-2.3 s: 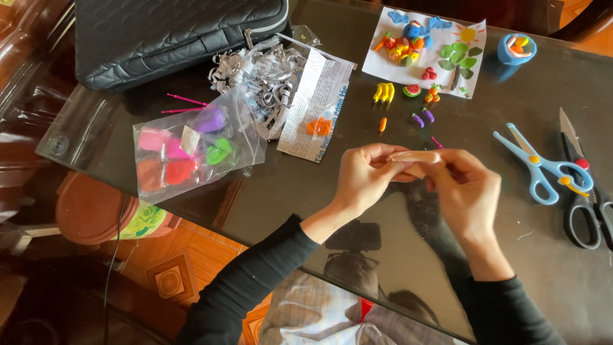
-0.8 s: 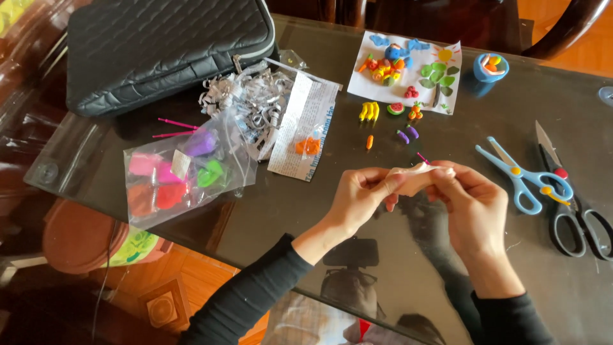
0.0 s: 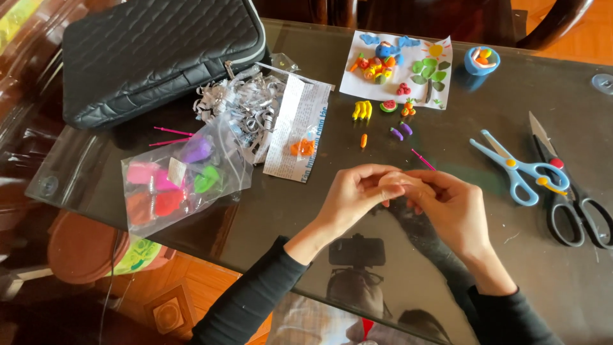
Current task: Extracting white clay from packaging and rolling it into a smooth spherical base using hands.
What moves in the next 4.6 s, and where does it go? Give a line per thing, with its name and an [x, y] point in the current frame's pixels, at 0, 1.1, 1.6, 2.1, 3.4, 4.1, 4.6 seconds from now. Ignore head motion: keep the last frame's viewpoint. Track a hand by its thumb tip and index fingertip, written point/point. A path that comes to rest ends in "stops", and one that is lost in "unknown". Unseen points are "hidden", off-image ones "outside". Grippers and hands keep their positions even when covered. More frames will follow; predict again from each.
pale white clay lump: [397, 181] [388, 154] [400, 174] [388, 152] [385, 158] [392, 172] [392, 179]
left hand: [403, 190]/[398, 171] [386, 166]/[381, 150] [392, 180]/[390, 169] [407, 174]/[395, 143] [394, 172]/[383, 145] [404, 183]/[396, 159] [399, 172]/[405, 167]
right hand: [403, 185]/[407, 174] [421, 187]/[400, 175] [416, 167]/[419, 166] [409, 187]/[390, 171] [413, 186]/[401, 161] [403, 179]/[397, 177] [376, 198]/[393, 152]

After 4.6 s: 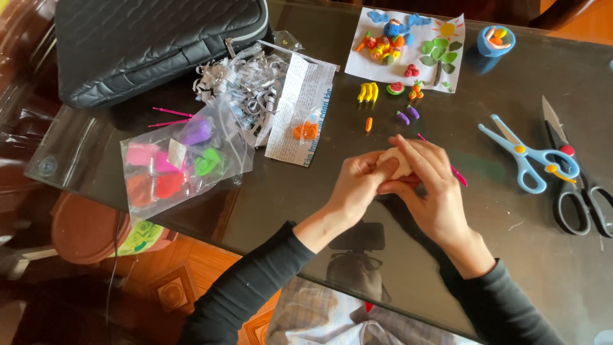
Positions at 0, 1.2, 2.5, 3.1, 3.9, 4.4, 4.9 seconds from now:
left hand: [403, 156]/[409, 151] [361, 106]/[399, 93] [366, 113]/[423, 96] [357, 112]/[406, 107] [362, 123]/[397, 104] [351, 132]/[379, 109] [338, 142]/[387, 100]
right hand: [379, 182]/[398, 135] [366, 173]/[377, 106] [376, 117]/[399, 43] [347, 175]/[345, 106] [347, 132]/[351, 69] [316, 212]/[303, 151] [330, 147]/[336, 67]

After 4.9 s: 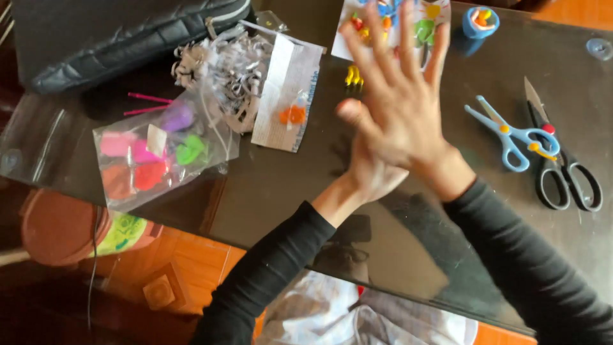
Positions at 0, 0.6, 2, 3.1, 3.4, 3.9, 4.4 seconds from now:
left hand: [338, 128]/[385, 85] [361, 170]/[359, 101] [340, 109]/[383, 76] [383, 101]/[415, 105] [375, 98]/[422, 99] [327, 139]/[342, 81] [378, 98]/[435, 107]
right hand: [335, 130]/[337, 47] [346, 138]/[340, 79] [371, 165]/[364, 95] [443, 87]/[375, 51] [364, 142]/[344, 74] [325, 175]/[312, 108] [406, 94]/[375, 55]

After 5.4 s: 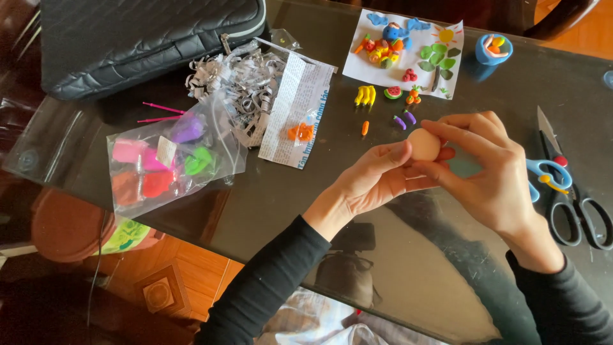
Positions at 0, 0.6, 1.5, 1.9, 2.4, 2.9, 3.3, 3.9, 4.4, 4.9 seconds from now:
pale white clay lump: [423, 145] [424, 156] [426, 162] [431, 166] [430, 153] [424, 138] [424, 141] [429, 154] [433, 157] [458, 161]
left hand: [405, 144]/[440, 152] [409, 147]/[441, 152] [409, 169]/[436, 167] [411, 160]/[443, 163] [418, 160]/[443, 135] [419, 149]/[422, 126] [420, 146]/[424, 132] [415, 157]/[441, 153] [425, 159]/[441, 157] [446, 172]/[443, 149]
right hand: [421, 161]/[429, 125] [413, 176]/[416, 135] [428, 182]/[425, 146] [424, 186]/[418, 156] [437, 180]/[430, 129] [428, 148]/[424, 131] [428, 158]/[431, 119] [424, 177]/[422, 133] [429, 176]/[419, 146] [499, 127]/[435, 124]

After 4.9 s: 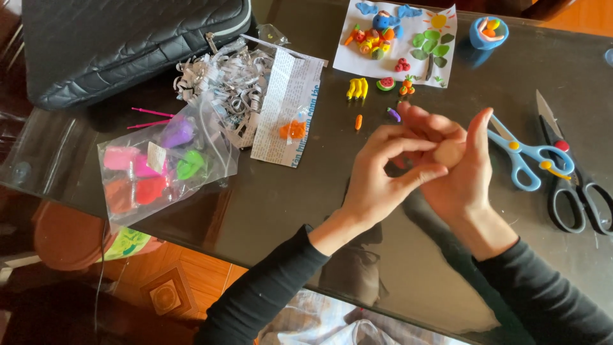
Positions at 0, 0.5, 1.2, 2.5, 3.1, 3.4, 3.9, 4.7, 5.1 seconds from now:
pale white clay lump: [448, 153] [421, 152] [442, 163] [419, 172] [441, 176] [425, 179] [412, 175] [436, 179] [446, 181]
left hand: [437, 164]/[432, 141] [397, 102]/[402, 53] [406, 114]/[421, 51] [404, 118]/[405, 51] [413, 127]/[429, 60] [358, 98]/[380, 72] [392, 132]/[393, 74] [514, 136]/[484, 66] [391, 144]/[400, 76]
right hand: [489, 116]/[424, 115] [498, 126]/[443, 62] [526, 110]/[496, 45] [517, 111]/[459, 58] [517, 134]/[469, 60] [486, 153]/[429, 122] [465, 145]/[397, 98] [484, 151]/[443, 136] [492, 136]/[462, 171]

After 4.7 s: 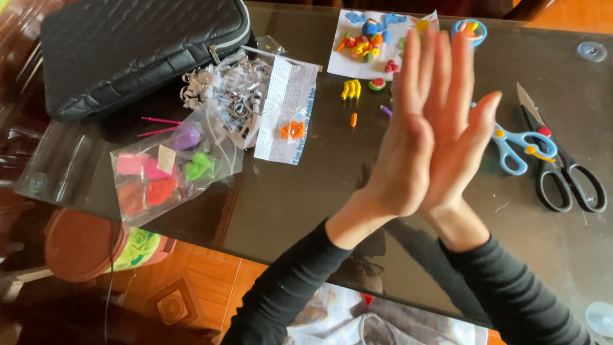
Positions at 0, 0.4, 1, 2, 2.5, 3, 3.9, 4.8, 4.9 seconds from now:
pale white clay lump: [420, 154] [430, 157] [429, 149] [179, 216] [180, 213] [243, 188] [427, 114] [419, 125] [398, 106]
left hand: [481, 108]/[453, 52] [375, 117]/[382, 64] [421, 156]/[425, 138] [221, 174]/[199, 160] [224, 172]/[204, 164] [221, 174]/[227, 158] [421, 126]/[417, 103] [415, 129]/[416, 106] [399, 114]/[400, 94]
right hand: [456, 122]/[423, 114] [467, 114]/[443, 145] [486, 96]/[439, 90] [371, 178]/[365, 173] [203, 227]/[197, 216] [173, 220]/[155, 216] [464, 61]/[413, 55] [475, 81]/[426, 55] [496, 68]/[453, 45]

